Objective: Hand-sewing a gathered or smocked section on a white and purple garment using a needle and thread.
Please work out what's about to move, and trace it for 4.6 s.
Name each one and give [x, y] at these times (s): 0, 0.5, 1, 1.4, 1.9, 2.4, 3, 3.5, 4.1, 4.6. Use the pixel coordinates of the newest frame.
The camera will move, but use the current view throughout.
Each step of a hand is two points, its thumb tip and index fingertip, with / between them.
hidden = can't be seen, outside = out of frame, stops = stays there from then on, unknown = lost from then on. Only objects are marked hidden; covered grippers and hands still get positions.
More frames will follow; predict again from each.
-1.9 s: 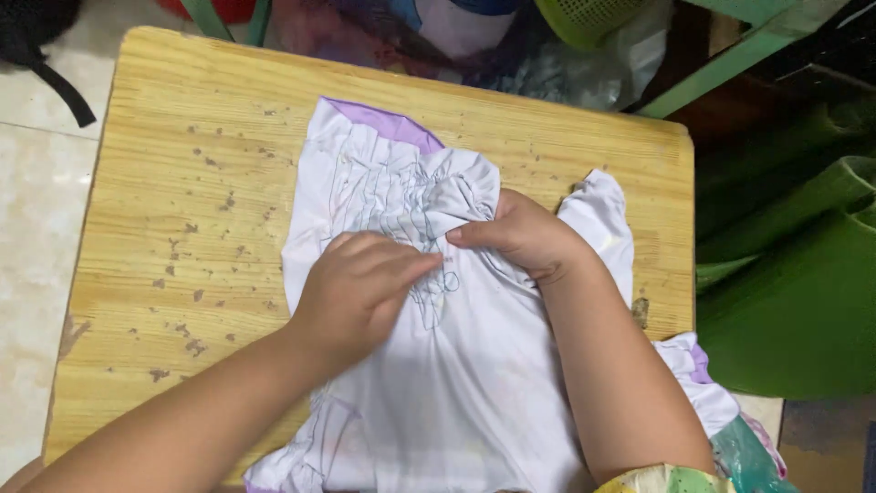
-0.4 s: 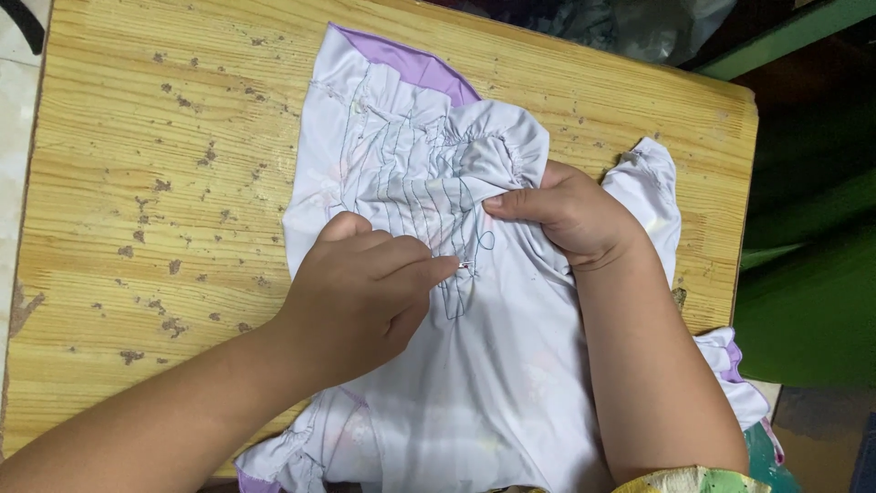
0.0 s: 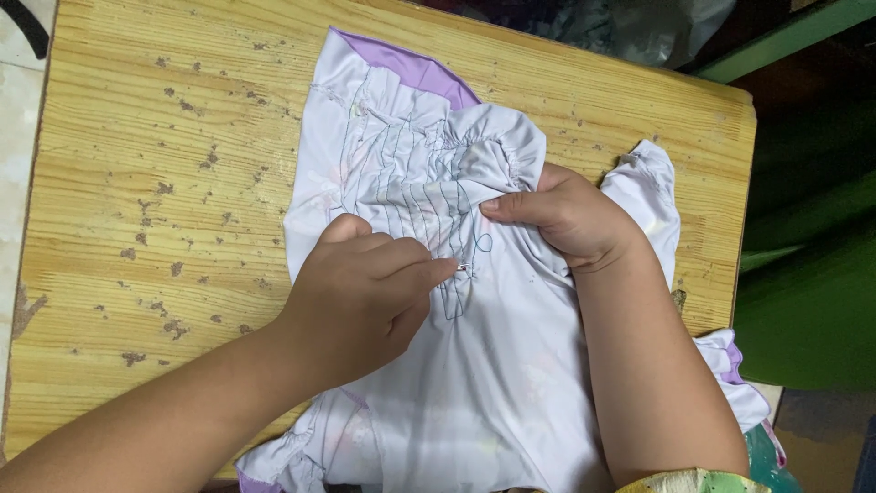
small metal needle tool: [461, 267] [446, 224] [455, 249] [463, 268] [468, 266] [354, 174] [473, 258] stops
left hand: [422, 278]/[453, 269] [415, 251]/[438, 219] [401, 255]/[440, 246] [423, 284]/[455, 270] [428, 283]/[458, 269] [352, 182]/[368, 139] [433, 282]/[466, 257] [430, 282]/[465, 261] [431, 283]/[465, 262] [431, 281]/[464, 255]
right hand: [497, 215]/[479, 190] [495, 216]/[476, 195] [497, 211]/[479, 191] [501, 207]/[481, 188] [495, 208]/[479, 192] [482, 221]/[464, 193] [498, 234]/[473, 192] stops

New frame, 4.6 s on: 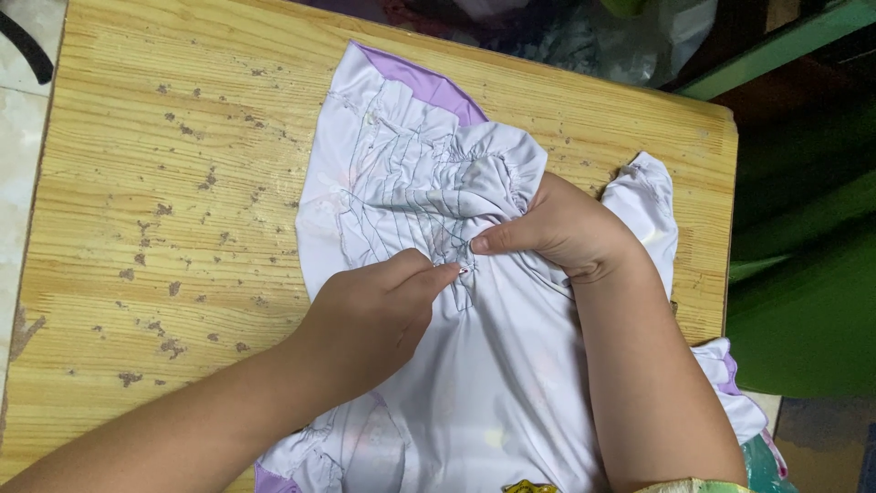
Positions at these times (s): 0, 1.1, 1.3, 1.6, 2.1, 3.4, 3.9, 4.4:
small metal needle tool: [463, 271] [461, 270] [462, 270] [466, 266] [330, 177] hidden [455, 262] [456, 263]
left hand: [423, 298]/[454, 272] [421, 293]/[455, 275] [424, 295]/[453, 273] [425, 292]/[457, 271] [339, 195]/[339, 143] [441, 312]/[462, 302] [428, 278]/[446, 264] [420, 282]/[447, 262]

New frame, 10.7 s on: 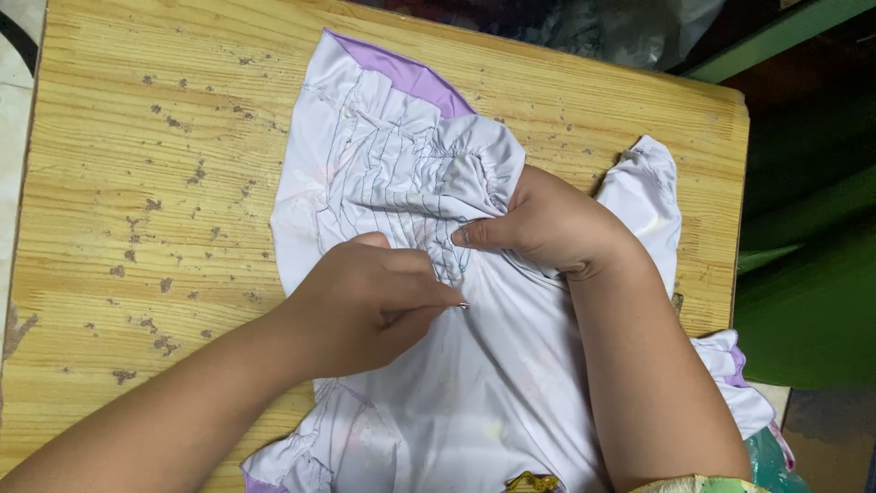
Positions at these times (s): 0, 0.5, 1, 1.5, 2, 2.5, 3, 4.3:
small metal needle tool: [463, 304] [449, 268] [447, 252] [460, 257] hidden hidden hidden hidden
left hand: [439, 301]/[455, 311] [415, 278]/[439, 269] [416, 269]/[435, 252] [427, 322]/[448, 264] [429, 322]/[447, 261] [431, 317]/[454, 259] [425, 261]/[439, 207] [421, 292]/[450, 244]

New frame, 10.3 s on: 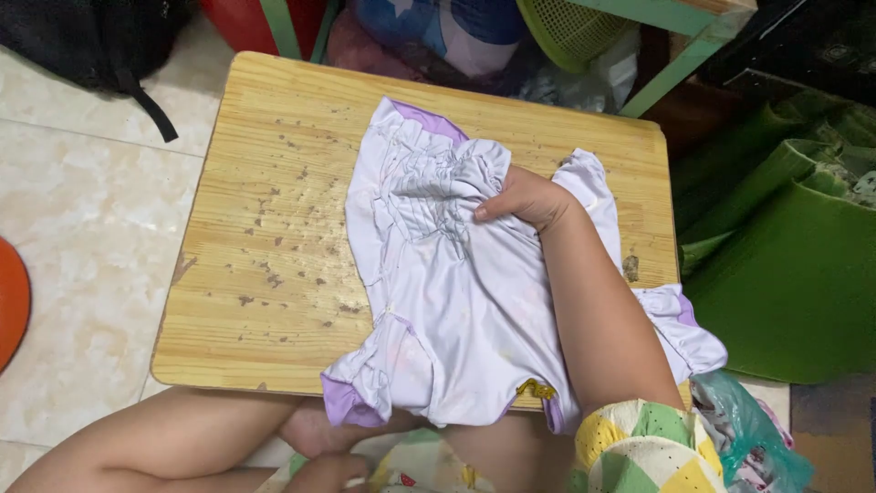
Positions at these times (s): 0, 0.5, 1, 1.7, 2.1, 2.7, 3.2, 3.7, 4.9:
small metal needle tool: hidden hidden hidden [361, 216] [408, 240] [435, 241] [436, 244] [438, 242] [371, 192]
right hand: [480, 221]/[461, 170] [482, 220]/[463, 169] [475, 227]/[458, 181] [474, 230]/[468, 205] [477, 236]/[468, 206] [478, 245]/[466, 209] [477, 243]/[466, 207] [478, 243]/[468, 208] [474, 241]/[462, 217]

